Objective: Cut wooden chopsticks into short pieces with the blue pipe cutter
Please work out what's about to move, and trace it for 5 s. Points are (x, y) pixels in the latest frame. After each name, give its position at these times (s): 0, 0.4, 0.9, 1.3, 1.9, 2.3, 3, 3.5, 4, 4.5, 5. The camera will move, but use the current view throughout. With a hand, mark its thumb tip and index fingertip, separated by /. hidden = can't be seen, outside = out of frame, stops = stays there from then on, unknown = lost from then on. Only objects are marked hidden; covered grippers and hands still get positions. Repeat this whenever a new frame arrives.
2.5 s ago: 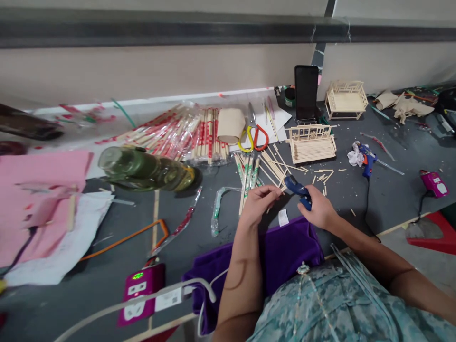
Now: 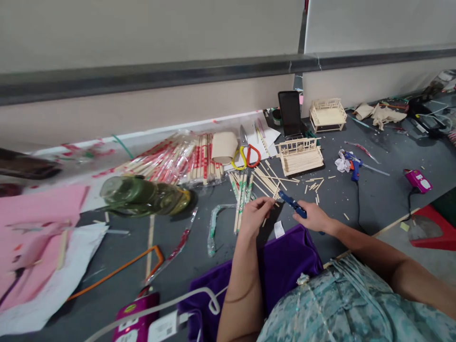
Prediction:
blue pipe cutter: (293, 203) (305, 195) (299, 182) (297, 182) (300, 183) (300, 184) (299, 185) (301, 205) stops
bare wooden chopstick: (271, 207) (274, 209) (277, 216) (280, 225) (279, 222) (280, 223) (279, 213) (280, 213) (282, 213) stops
left hand: (276, 201)/(275, 205) (281, 199)/(280, 204) (287, 203)/(286, 205) (289, 203)/(287, 205) (288, 204)/(287, 205) (288, 204)/(287, 206) (288, 204)/(286, 206) (288, 209)/(285, 212) (290, 211)/(287, 216) (288, 209)/(288, 214) (289, 207)/(290, 212)
right hand: (295, 216)/(297, 214) (296, 207)/(297, 200) (287, 194)/(291, 186) (286, 193)/(291, 186) (286, 195)/(292, 187) (286, 197)/(292, 188) (286, 199)/(290, 190) (302, 219)/(304, 208) (300, 223)/(302, 213) (297, 222)/(301, 218) (298, 221)/(301, 219)

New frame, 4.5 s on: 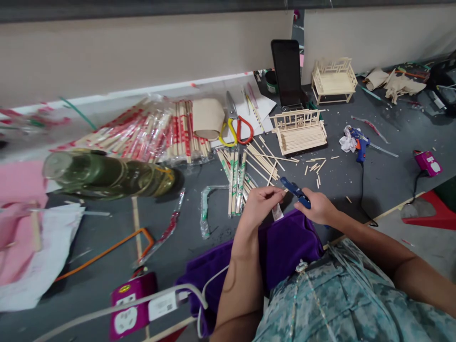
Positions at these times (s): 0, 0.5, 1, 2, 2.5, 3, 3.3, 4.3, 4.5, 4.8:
blue pipe cutter: (296, 192) (298, 189) (298, 188) (309, 173) (303, 168) (300, 167) (300, 168) (302, 167) (296, 168) (284, 176)
bare wooden chopstick: (279, 196) (280, 192) (281, 194) (276, 201) (276, 209) (278, 208) (277, 208) (278, 195) (273, 191) (270, 188)
left hand: (286, 192)/(286, 197) (287, 190)/(288, 195) (288, 189)/(288, 193) (286, 188)/(286, 190) (289, 191)/(288, 192) (288, 188)/(287, 189) (288, 188)/(287, 189) (285, 185)/(285, 185) (277, 188)/(280, 185) (273, 187)/(276, 186)
right hand: (295, 204)/(300, 200) (296, 204)/(300, 201) (296, 202)/(300, 200) (296, 184)/(301, 178) (288, 184)/(293, 175) (286, 183)/(291, 175) (286, 183)/(291, 175) (283, 182)/(291, 174) (276, 187)/(283, 177) (273, 189)/(274, 180)

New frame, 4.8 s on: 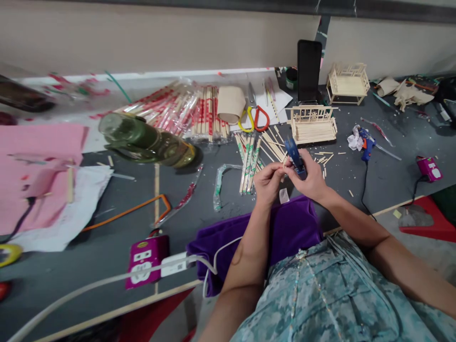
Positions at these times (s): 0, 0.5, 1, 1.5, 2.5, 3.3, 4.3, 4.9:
blue pipe cutter: (296, 159) (293, 153) (305, 152) (307, 180) (299, 183) (300, 186) (300, 183) (304, 181)
bare wooden chopstick: (281, 169) (278, 167) (285, 170) (289, 179) (285, 182) (287, 183) (287, 181) (290, 181)
left hand: (284, 168)/(286, 169) (283, 166)/(285, 166) (290, 170)/(290, 170) (296, 178)/(293, 181) (293, 181)/(290, 185) (292, 182)/(291, 185) (293, 179)/(291, 182) (296, 177)/(295, 180)
right hand: (285, 169)/(287, 161) (283, 165)/(285, 157) (292, 166)/(298, 160) (306, 193)/(308, 186) (305, 198)/(303, 184) (301, 199)/(303, 193) (298, 195)/(302, 192) (302, 191)/(307, 189)

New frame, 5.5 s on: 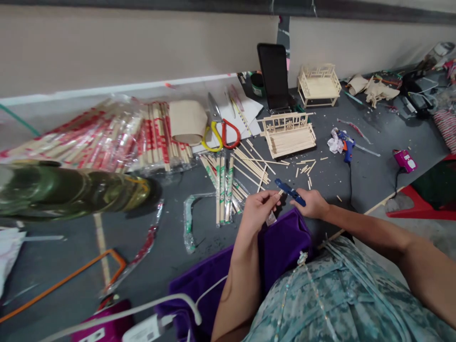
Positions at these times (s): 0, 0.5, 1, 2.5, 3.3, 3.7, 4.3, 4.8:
blue pipe cutter: (291, 192) (296, 193) (289, 200) (290, 198) (290, 192) (291, 188) (304, 169) (296, 173)
bare wooden chopstick: (276, 199) (274, 201) (270, 204) (274, 203) (275, 196) (273, 196) (263, 204) (250, 194)
left hand: (283, 195)/(282, 197) (283, 197)/(281, 198) (282, 203)/(281, 207) (281, 199)/(281, 206) (280, 190)/(282, 195) (281, 190)/(279, 193) (272, 186)/(271, 185) (245, 183)/(246, 181)
right hand: (292, 204)/(296, 202) (298, 208)/(298, 201) (300, 213)/(297, 200) (291, 209)/(295, 203) (289, 205)/(294, 202) (290, 202)/(295, 200) (298, 180)/(292, 171) (299, 176)/(287, 174)

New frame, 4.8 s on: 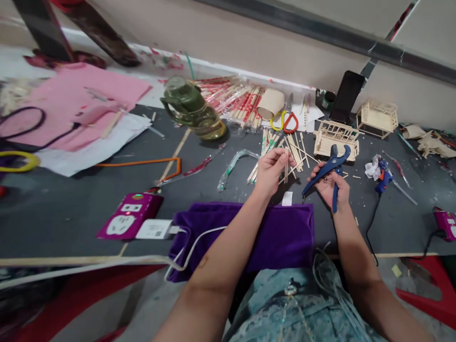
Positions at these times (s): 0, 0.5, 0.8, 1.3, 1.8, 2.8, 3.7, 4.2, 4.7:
blue pipe cutter: (330, 169) (329, 167) (325, 168) (333, 166) (347, 166) (327, 169) stops
bare wooden chopstick: hidden hidden (306, 176) (299, 176) (297, 170) hidden hidden hidden hidden
bare wooden chopstick: (306, 155) (306, 155) (306, 155) (306, 155) (306, 155) (314, 156) (282, 164) (287, 150) (285, 136)
left hand: (290, 152)/(288, 155) (291, 161)/(290, 162) (285, 155)/(284, 156) (295, 167)/(290, 170) (292, 175)/(291, 178) (310, 155)/(307, 155) (282, 164)/(277, 167) (280, 162)/(278, 167) (290, 151)/(284, 145)
right hand: (331, 171)/(321, 167) (324, 174)/(317, 167) (322, 173)/(315, 168) (332, 169)/(325, 163) (349, 166)/(343, 160) (322, 171)/(319, 166) (318, 173)/(316, 169) stops

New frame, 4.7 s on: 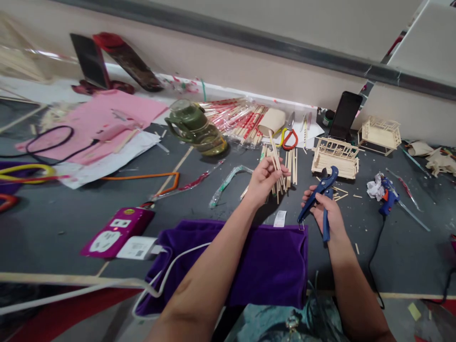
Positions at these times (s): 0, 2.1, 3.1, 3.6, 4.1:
bare wooden chopstick: hidden hidden (279, 189) (287, 171) (282, 175)
left hand: (285, 170)/(280, 163) (280, 171)/(284, 159) (277, 176)/(281, 170) (282, 178)/(279, 181) (280, 176)/(278, 181)

